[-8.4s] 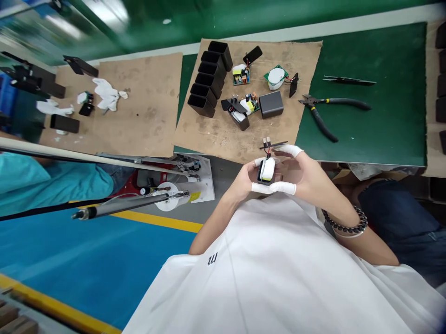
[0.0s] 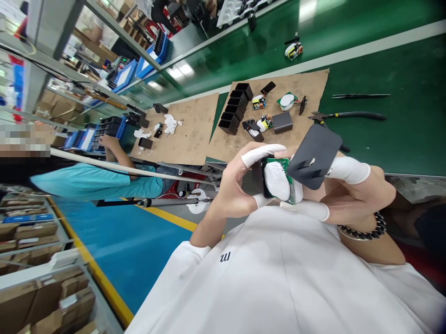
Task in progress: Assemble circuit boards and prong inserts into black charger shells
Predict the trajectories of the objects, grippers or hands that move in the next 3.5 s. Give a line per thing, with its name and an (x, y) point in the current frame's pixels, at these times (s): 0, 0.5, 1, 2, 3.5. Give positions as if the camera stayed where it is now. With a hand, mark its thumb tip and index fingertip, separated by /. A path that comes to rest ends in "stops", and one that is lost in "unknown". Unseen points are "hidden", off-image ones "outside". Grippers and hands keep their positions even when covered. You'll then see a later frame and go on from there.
black charger shell: (259, 178) (260, 180) (258, 182) (239, 143) (242, 142)
circuit board with wired prong insert: hidden hidden (275, 184) (326, 106) (326, 106)
circuit board with wired prong insert: (293, 50) (293, 50) (293, 50) (293, 50) (296, 156)
left hand: (287, 198)/(286, 153) (285, 197)/(287, 157) (286, 204)/(285, 156) (250, 147)/(236, 135) (252, 147)/(238, 132)

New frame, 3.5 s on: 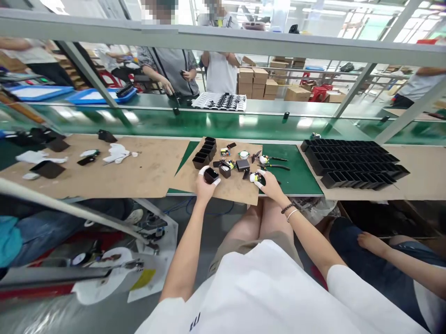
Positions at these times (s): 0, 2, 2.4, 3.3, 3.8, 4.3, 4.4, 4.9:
black charger shell: (210, 175) (211, 181) (244, 172) (235, 187) (236, 185) (235, 185) (235, 185) (237, 180)
circuit board with wired prong insert: (257, 178) (257, 173) (263, 161) (255, 174) stops
circuit board with wired prong insert: (315, 136) (315, 136) (315, 136) hidden hidden (254, 141) (255, 140) (257, 149)
left hand: (219, 179)/(208, 167) (221, 184)/(213, 175) (250, 178)/(242, 164) (235, 190)/(227, 175) (238, 187)/(230, 175) (239, 187)/(230, 175) (239, 188)/(230, 175) (244, 187)/(236, 171)
right hand: (256, 182)/(256, 171) (258, 177)/(258, 172) (259, 170)/(262, 155) (265, 132)/(267, 131) (268, 146)/(255, 146) (251, 147)/(253, 144) (250, 143)/(253, 141) (257, 151)/(256, 150)

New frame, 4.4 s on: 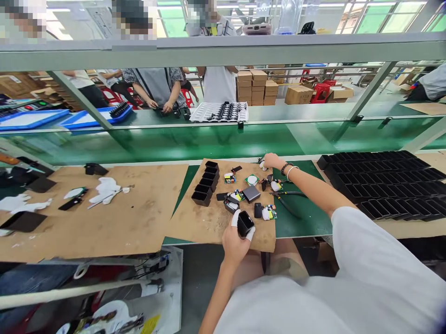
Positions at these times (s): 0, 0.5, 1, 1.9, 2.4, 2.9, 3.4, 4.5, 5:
black charger shell: (245, 224) (247, 227) (260, 232) (272, 243) (265, 247) (264, 245) (260, 246) (261, 253) (258, 256)
circuit board with wired prong insert: (263, 163) (271, 185) (278, 231) (291, 242) (292, 228) (285, 231) (278, 242) (276, 250) (275, 252)
left hand: (249, 227)/(237, 210) (257, 238)/(245, 213) (271, 243)/(260, 214) (296, 256)/(281, 219) (288, 269)/(262, 225) (286, 263)/(262, 224) (282, 255)/(265, 221) (279, 259)/(270, 230) (277, 261)/(265, 230)
right hand: (257, 165)/(260, 161) (272, 191)/(269, 185) (274, 252)/(274, 218) (298, 270)/(286, 228) (291, 253)/(288, 220) (292, 251)/(282, 218) (285, 259)/(279, 235) (281, 278)/(275, 236) (284, 283)/(271, 237)

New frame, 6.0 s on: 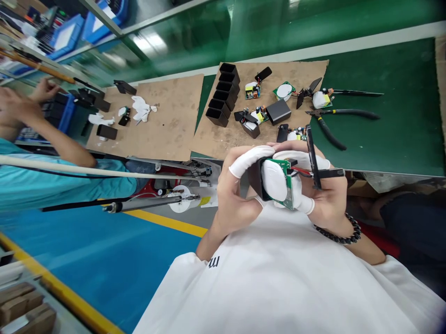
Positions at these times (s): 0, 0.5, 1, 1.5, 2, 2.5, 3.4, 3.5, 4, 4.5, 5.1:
black charger shell: (257, 178) (254, 170) (259, 167) (267, 179) (256, 151) (250, 149) (244, 141) (247, 141) (252, 139) (251, 142) (250, 142)
circuit board with wired prong insert: (277, 181) (266, 172) (265, 163) (272, 171) (278, 150) hidden hidden hidden hidden hidden hidden
left hand: (278, 186)/(276, 152) (274, 181)/(265, 152) (276, 190)/(272, 158) (274, 205)/(286, 174) (279, 162)/(272, 143) (269, 157)/(265, 142) (260, 155)/(260, 138) (263, 153)/(265, 138) (266, 156)/(267, 145) (266, 156)/(262, 157) (266, 154)/(265, 155)
right hand: (281, 215)/(278, 170) (264, 192)/(267, 160) (281, 174)/(291, 137) (282, 162)/(284, 155) (284, 151)/(280, 147) (269, 160)/(267, 149) (271, 155)/(265, 151) (270, 156)/(265, 149) (268, 158)/(276, 140) (284, 149)/(277, 153) (273, 134)/(275, 136)

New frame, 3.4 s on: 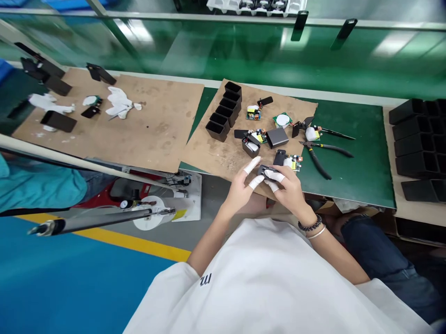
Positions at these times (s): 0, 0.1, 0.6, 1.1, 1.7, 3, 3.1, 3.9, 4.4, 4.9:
black charger shell: (268, 173) (270, 174) (274, 172) (274, 176) (273, 175) (317, 197) (317, 195) (342, 48) (319, 35) (319, 35)
black charger shell: (217, 130) (217, 130) (217, 130) (217, 130) (217, 130) (217, 130) (217, 130) (217, 130) (216, 134) (251, 174)
left hand: (261, 178)/(261, 160) (262, 176)/(265, 161) (266, 179)/(267, 168) (269, 181)/(263, 180) (266, 177)/(264, 178) (292, 192)/(274, 155) (294, 196)/(273, 154) (264, 170)/(262, 177) (227, 137)/(210, 126) (259, 180)/(249, 160)
right hand: (269, 178)/(263, 174) (269, 179)/(264, 172) (267, 181)/(274, 164) (282, 174)/(275, 177) (273, 159)/(274, 161) (281, 178)/(283, 172) (283, 178)/(285, 172) (330, 58)/(340, 50) (298, 103)/(309, 70) (268, 145)/(256, 133)

